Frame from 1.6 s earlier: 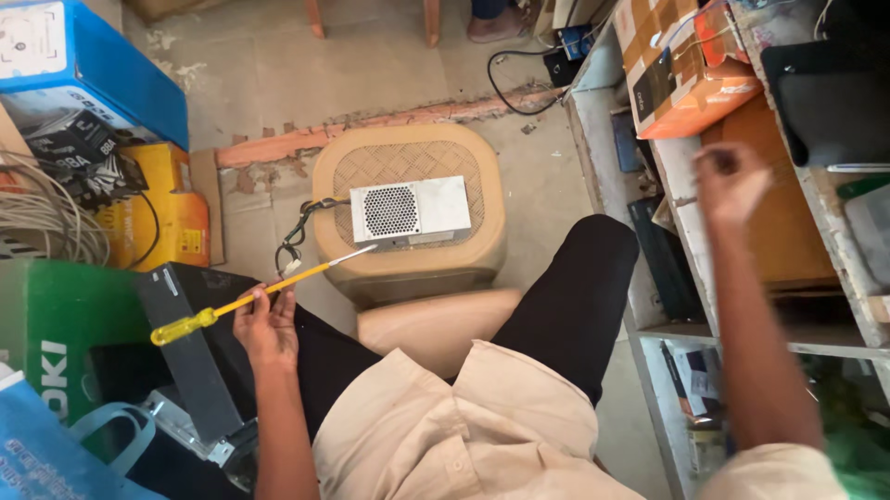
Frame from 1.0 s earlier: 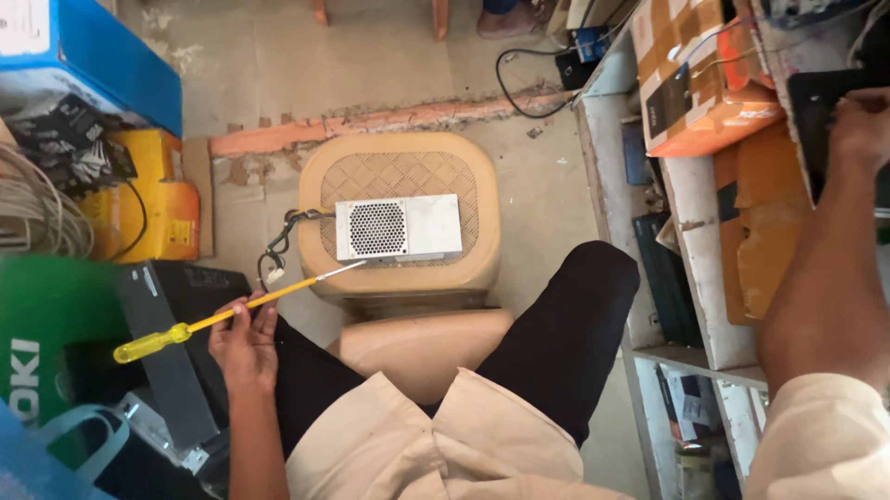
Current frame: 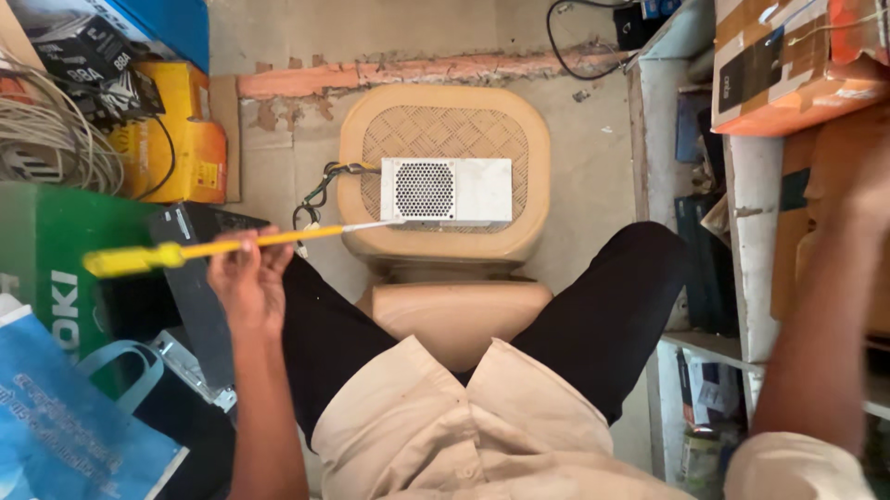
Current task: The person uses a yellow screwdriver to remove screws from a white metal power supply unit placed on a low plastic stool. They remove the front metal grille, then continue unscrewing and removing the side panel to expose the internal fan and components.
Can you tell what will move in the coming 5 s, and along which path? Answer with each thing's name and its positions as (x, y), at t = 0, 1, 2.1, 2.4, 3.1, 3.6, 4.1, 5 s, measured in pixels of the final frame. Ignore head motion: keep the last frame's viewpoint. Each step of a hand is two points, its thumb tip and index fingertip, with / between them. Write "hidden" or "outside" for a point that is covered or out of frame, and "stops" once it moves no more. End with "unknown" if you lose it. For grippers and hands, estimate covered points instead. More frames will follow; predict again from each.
yellow screwdriver: (209, 249) (184, 141) (193, 137) (193, 138) (210, 131) (217, 131) (309, 99) (373, 154)
left hand: (254, 239)/(250, 236) (276, 160)/(271, 156) (287, 157)/(285, 154) (287, 159)/(285, 157) (299, 158)/(302, 154) (306, 158)/(308, 156) (369, 160)/(362, 150) (412, 175)/(398, 173)
right hand: (846, 110)/(840, 103) (576, 202)/(571, 199) (574, 207)/(568, 203) (572, 208)/(567, 203) (557, 213)/(552, 208) (551, 213)/(547, 208) (477, 213)/(472, 209) (253, 44)/(379, 111)

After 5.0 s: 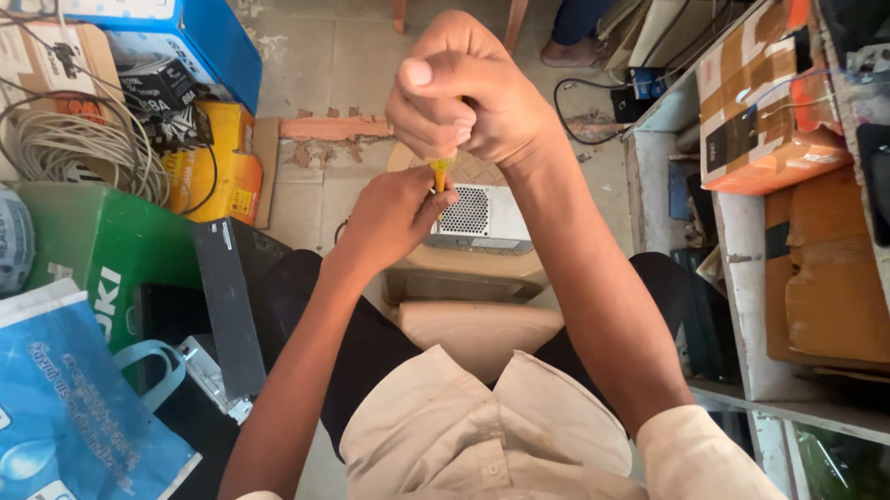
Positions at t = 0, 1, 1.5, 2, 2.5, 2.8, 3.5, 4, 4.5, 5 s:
yellow screwdriver: (439, 164) (444, 130) (450, 148) (439, 137) (469, 141) (442, 138) (436, 136) (437, 163) (420, 133) (430, 141)
left hand: (457, 194)/(442, 194) (457, 186)/(444, 181) (460, 204)/(446, 202) (454, 191)/(446, 189) (463, 202)/(451, 198) (458, 191)/(445, 191) (453, 197)/(441, 195) (445, 199)/(437, 193) (443, 191)/(435, 176) (450, 198)/(433, 201)
right hand: (406, 55)/(467, 119) (455, 38)/(437, 79) (457, 119)/(458, 161) (452, 81)/(420, 100) (472, 99)/(481, 167) (468, 71)/(435, 103) (438, 89)/(435, 147) (435, 100)/(427, 142) (420, 85)/(400, 66) (424, 87)/(438, 159)

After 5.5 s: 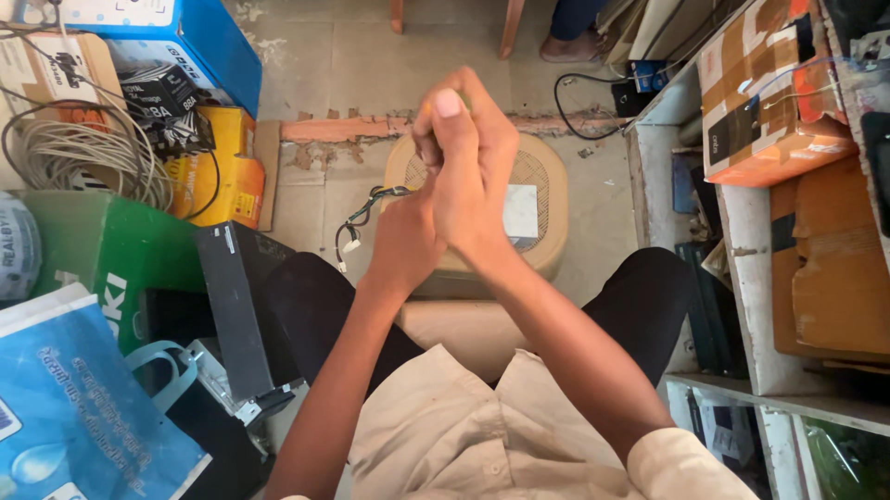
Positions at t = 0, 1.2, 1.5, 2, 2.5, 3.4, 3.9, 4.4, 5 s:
yellow screwdriver: hidden (429, 139) (427, 141) (416, 131) (437, 131) (427, 141) (439, 142) (445, 140) (446, 118)
right hand: (440, 98)/(422, 133) (438, 79)/(415, 101) (413, 83)/(421, 133) (434, 79)/(398, 99) (422, 65)/(429, 134) (425, 58)/(406, 106) (421, 71)/(434, 115) (441, 59)/(432, 61) (390, 101)/(413, 107)

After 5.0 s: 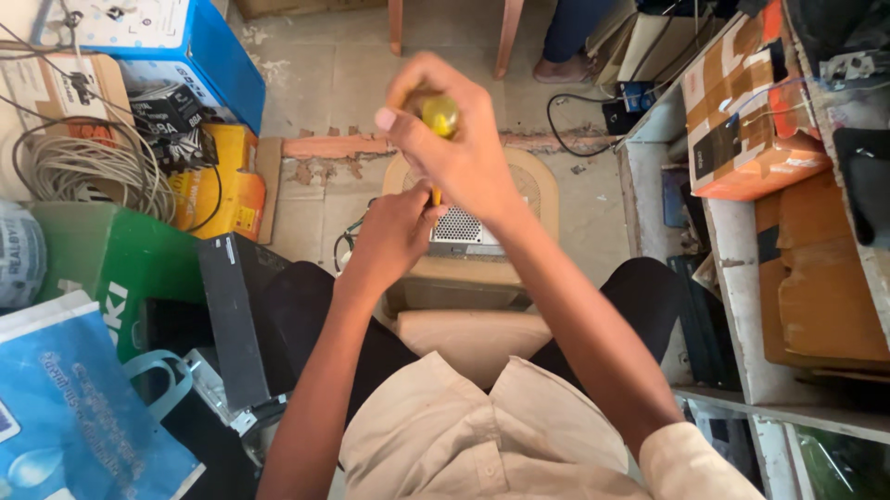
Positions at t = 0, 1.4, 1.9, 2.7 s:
yellow screwdriver: (439, 132) (324, 187) (252, 252) (283, 278)
left hand: (443, 207)/(441, 191) (403, 210)/(389, 209) (308, 248)/(302, 252) (326, 273)/(323, 274)
right hand: (387, 114)/(408, 119) (437, 244)/(437, 237) stops

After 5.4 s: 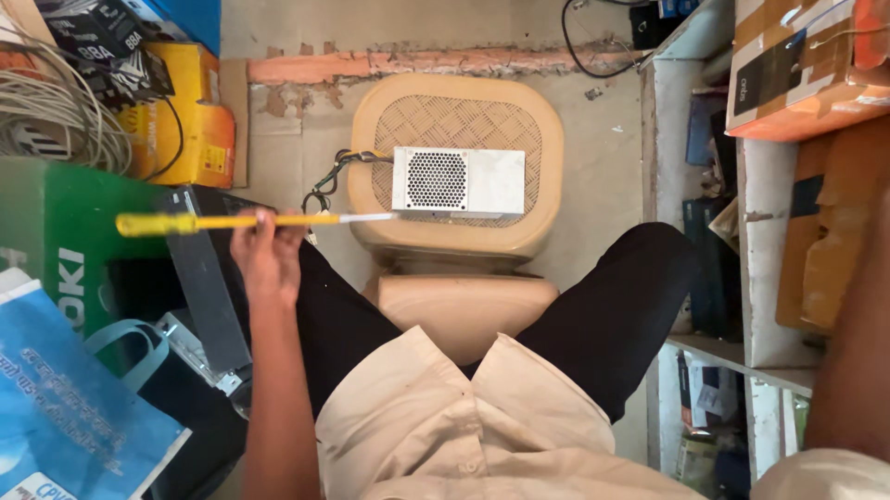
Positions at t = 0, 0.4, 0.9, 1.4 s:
yellow screwdriver: (229, 222) (223, 117) (203, 81) (203, 67)
left hand: (265, 212)/(262, 210) (294, 115)/(280, 113) (300, 94)/(293, 95) (307, 88)/(296, 91)
right hand: (856, 124)/(855, 114) (775, 196)/(776, 185) (789, 197)/(788, 189) (774, 195)/(777, 193)

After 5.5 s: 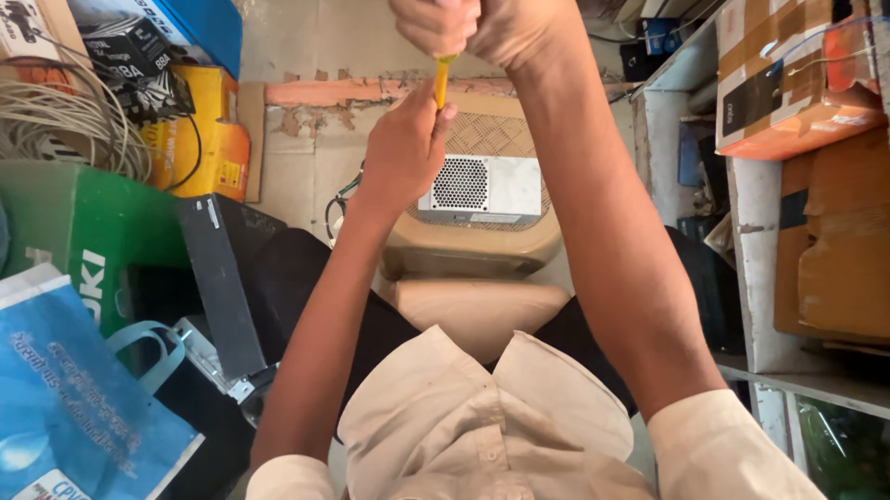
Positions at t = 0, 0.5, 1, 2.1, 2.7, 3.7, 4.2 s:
yellow screwdriver: (444, 62) (436, 44) (428, 25) (433, 37) hidden (456, 55) (460, 52)
left hand: (448, 105)/(442, 84) (441, 103)/(429, 100) (444, 96)/(432, 85) (449, 102)/(430, 68) (448, 105)/(438, 92) (460, 110)/(448, 82) (465, 108)/(448, 80)

